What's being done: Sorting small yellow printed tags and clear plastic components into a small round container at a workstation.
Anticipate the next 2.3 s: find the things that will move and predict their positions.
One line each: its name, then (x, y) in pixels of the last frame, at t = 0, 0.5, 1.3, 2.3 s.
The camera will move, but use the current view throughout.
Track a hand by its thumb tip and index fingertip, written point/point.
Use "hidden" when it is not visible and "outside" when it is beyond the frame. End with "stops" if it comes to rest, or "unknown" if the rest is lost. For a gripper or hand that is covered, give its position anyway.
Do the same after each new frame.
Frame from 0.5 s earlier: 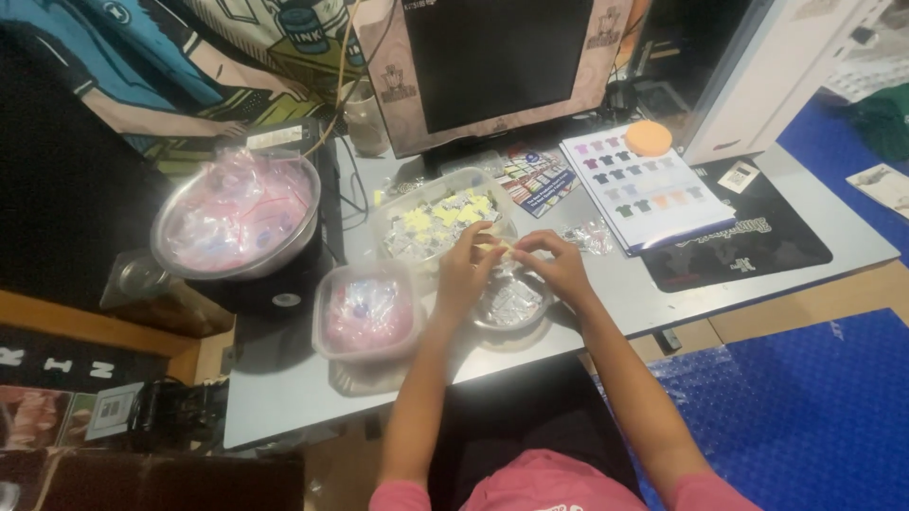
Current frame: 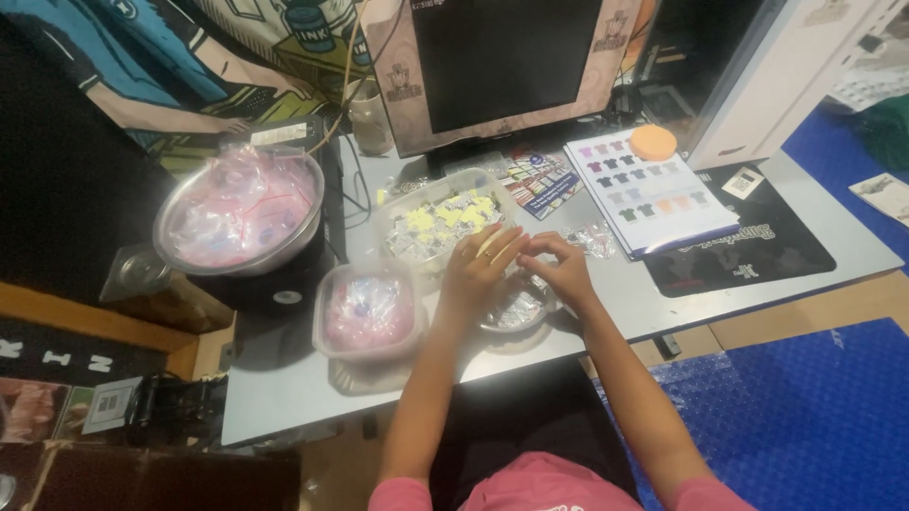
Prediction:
left hand: (531, 269)/(530, 238) (529, 275)/(516, 242) (520, 271)/(501, 236) (530, 268)/(512, 238)

